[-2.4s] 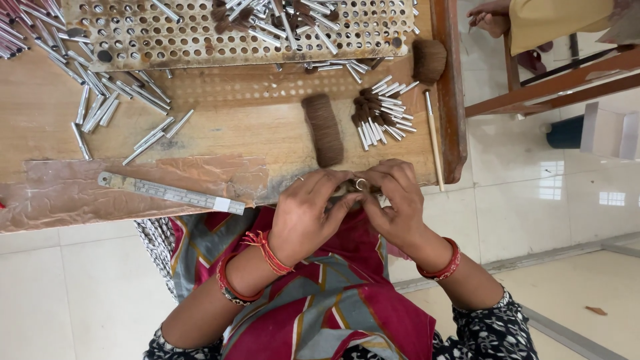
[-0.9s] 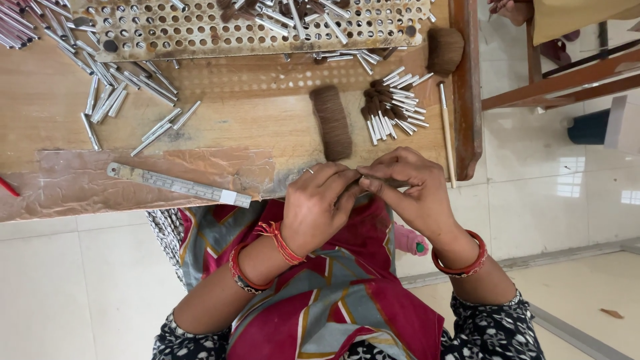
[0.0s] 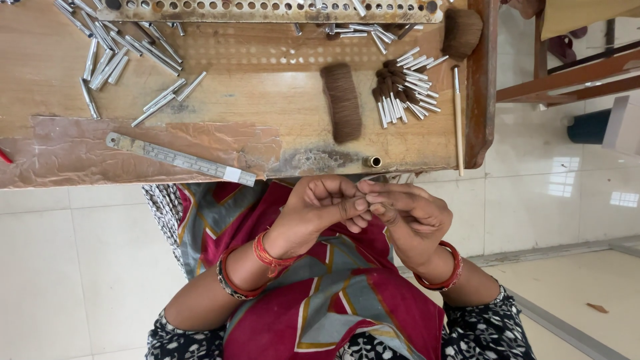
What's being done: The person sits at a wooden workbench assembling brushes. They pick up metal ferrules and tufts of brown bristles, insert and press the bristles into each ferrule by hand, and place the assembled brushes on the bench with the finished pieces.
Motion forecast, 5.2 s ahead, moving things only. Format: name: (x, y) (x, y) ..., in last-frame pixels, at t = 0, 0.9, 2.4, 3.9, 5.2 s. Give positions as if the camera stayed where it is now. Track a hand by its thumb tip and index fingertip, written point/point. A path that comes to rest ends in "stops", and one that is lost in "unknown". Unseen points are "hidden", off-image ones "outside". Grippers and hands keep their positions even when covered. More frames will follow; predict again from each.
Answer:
silver metal ferrule: hidden hidden (354, 204) (341, 194) (339, 184)
tuft of brown bristles: (364, 200) (348, 206) (360, 205) (363, 202) (353, 196)
left hand: (358, 203)/(364, 203) (344, 208)/(344, 207) (338, 192)/(339, 188) (331, 191)/(329, 183) (336, 192)/(334, 179)
right hand: (378, 204)/(375, 196) (360, 209)/(354, 197) (369, 206)/(369, 199) (357, 216)/(364, 172) (357, 193)/(362, 178)

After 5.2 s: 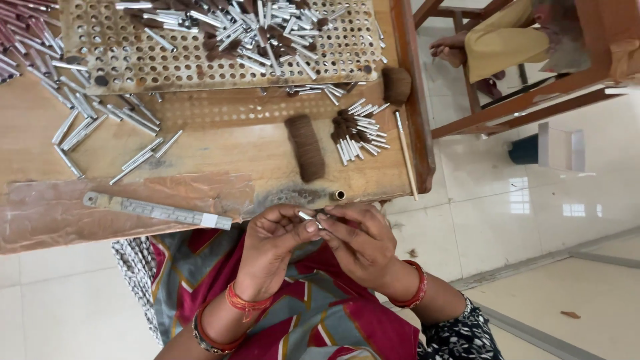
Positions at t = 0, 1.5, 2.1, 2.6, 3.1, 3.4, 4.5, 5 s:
metal-tipped wooden stick: (407, 155) (350, 224) (400, 158) (398, 153) stops
silver metal ferrule: (310, 219) (307, 202) (318, 205) (324, 214) (325, 216) (315, 226) (240, 226) (362, 148)
tuft of brown bristles: (324, 228) hidden hidden hidden (331, 209) (319, 214) (227, 225) (357, 133)
left hand: (308, 227)/(305, 215) (300, 205)/(295, 196) (317, 215)/(314, 204) (324, 225)/(322, 215) (325, 228)/(319, 214) (304, 246)/(302, 233) (203, 238)/(196, 217) (278, 185)/(268, 154)
right hand: (327, 225)/(329, 211) (348, 224)/(332, 209) (387, 181)/(387, 164) (332, 217)/(332, 210) (333, 219)/(334, 213) (318, 233)/(321, 226) (252, 232)/(238, 223) (362, 154)/(360, 141)

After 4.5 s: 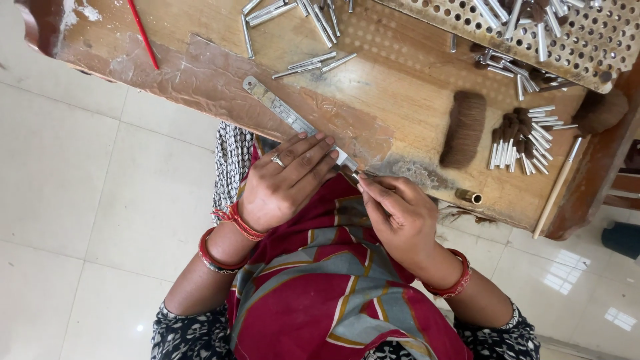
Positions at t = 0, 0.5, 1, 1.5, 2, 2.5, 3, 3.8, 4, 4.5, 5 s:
small brass cylinder mould: (469, 197) (469, 197) (469, 197) (469, 197) (469, 197) (469, 197) (469, 197) (469, 197) (469, 197) (469, 197) (496, 197)
silver metal ferrule: (360, 180) (533, 165) hidden hidden hidden hidden hidden hidden hidden hidden hidden
tuft of brown bristles: (348, 172) (538, 147) hidden hidden hidden hidden hidden hidden hidden hidden hidden
tuft of brown bristles: hidden hidden hidden hidden hidden hidden (449, 192) (436, 212) (448, 222) (455, 231) (500, 219)
left hand: (325, 174)/(334, 152) (431, 162)/(444, 125) (458, 159)/(480, 125) (455, 167)/(480, 139) (453, 177)/(496, 116) (449, 174)/(488, 122) (453, 165)/(490, 117) (432, 216)/(435, 197) (437, 225)/(440, 216) (452, 234)/(447, 236) (484, 210)/(497, 189)
right hand: (366, 190)/(362, 176) (526, 172)/(537, 157) (484, 202)/(491, 184) (480, 207)/(462, 186) (459, 198)/(462, 194) (465, 202)/(462, 191) (459, 207)/(455, 198) (447, 219)/(451, 210) (453, 228)/(457, 224) (455, 242)/(468, 231) (509, 222)/(513, 217)

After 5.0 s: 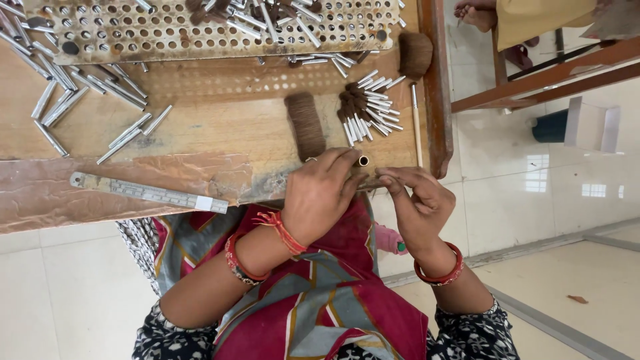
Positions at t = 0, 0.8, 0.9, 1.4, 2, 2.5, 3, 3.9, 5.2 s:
small brass cylinder mould: (362, 161) (349, 188) (350, 190) (349, 173) stops
tuft of brown bristles: (376, 178) (352, 188) (350, 190) (350, 172) (350, 177) (347, 174) (348, 176) (349, 206) (330, 227)
left hand: (358, 178)/(356, 154) (341, 196)/(346, 170) (340, 198)/(342, 166) (337, 196)/(334, 154) (343, 191)/(333, 167) (346, 189)/(335, 166) (339, 185)/(335, 169) (338, 210)/(344, 206) (329, 233)/(332, 229)
right hand: (384, 177)/(385, 172) (353, 204)/(363, 175) (353, 208)/(360, 181) (354, 182)/(353, 165) (354, 184)/(349, 166) (353, 185)/(348, 164) (353, 194)/(346, 161) (361, 204)/(357, 198) (340, 234)/(333, 222)

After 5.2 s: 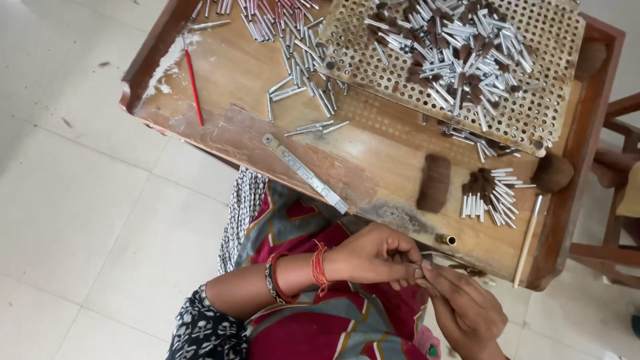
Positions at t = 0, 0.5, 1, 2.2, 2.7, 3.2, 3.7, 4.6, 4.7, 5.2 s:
silver metal ferrule: hidden hidden (336, 152) (423, 261) (420, 261) (417, 254) (418, 253) (422, 251) (423, 250) (410, 233)
tuft of brown bristles: (421, 270) (427, 261) (427, 264) (430, 263) (427, 263) (424, 259) (436, 267) (434, 256) (435, 256) hidden
left hand: (417, 274)/(419, 274) (337, 141)/(335, 134) (331, 156)/(330, 148) (412, 246)/(412, 243) (413, 248)/(411, 246) (408, 246)/(407, 241) (410, 250)/(408, 242) (411, 247)/(410, 239) (411, 247)/(409, 239) (408, 237)/(410, 227)
right hand: (427, 280)/(431, 266) (437, 269)/(441, 257) (436, 269)/(441, 258) (436, 268)/(442, 259) (429, 265)/(435, 255) (428, 265)/(432, 247) (424, 272)/(451, 236) (418, 270)/(442, 249) (417, 269)/(439, 246) (507, 232)/(533, 218)

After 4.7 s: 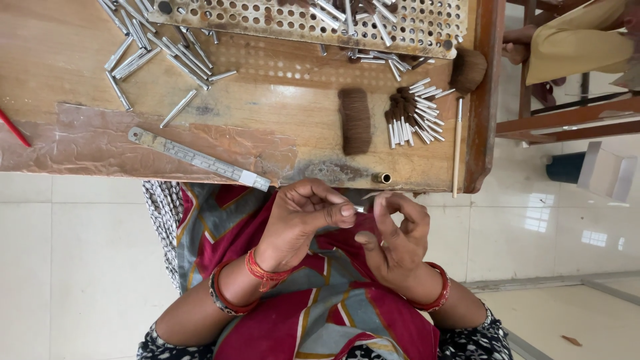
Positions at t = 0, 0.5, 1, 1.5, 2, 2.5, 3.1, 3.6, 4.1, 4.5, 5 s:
metal-tipped wooden stick: (457, 147) (457, 147) (427, 190) (386, 212) (448, 181) (453, 142) stops
silver metal ferrule: (355, 209) (337, 196) (318, 172) (336, 180) (336, 161) (352, 190) (359, 192) (353, 191) (305, 192) (282, 188) (289, 189)
tuft of brown bristles: (368, 211) hidden hidden hidden hidden hidden hidden hidden (294, 189) (270, 186) (275, 185)
left hand: (342, 210)/(338, 202) (335, 202)/(335, 189) (316, 174)/(315, 167) (331, 183)/(326, 172) (333, 176)/(333, 160) (352, 196)/(344, 186) (353, 202)/(350, 191) (346, 207)/(335, 190) (241, 195)/(233, 175) (233, 194)/(233, 171) (257, 192)/(240, 170)
right hand: (354, 229)/(367, 202) (430, 161)/(449, 140) (418, 187)/(419, 165) (376, 212)/(369, 193) (437, 186)/(430, 156) (365, 194)/(368, 182) (365, 195)/(367, 191) (359, 199)/(360, 193) (312, 201)/(306, 188) (292, 197)/(281, 185) (300, 196)/(292, 182)

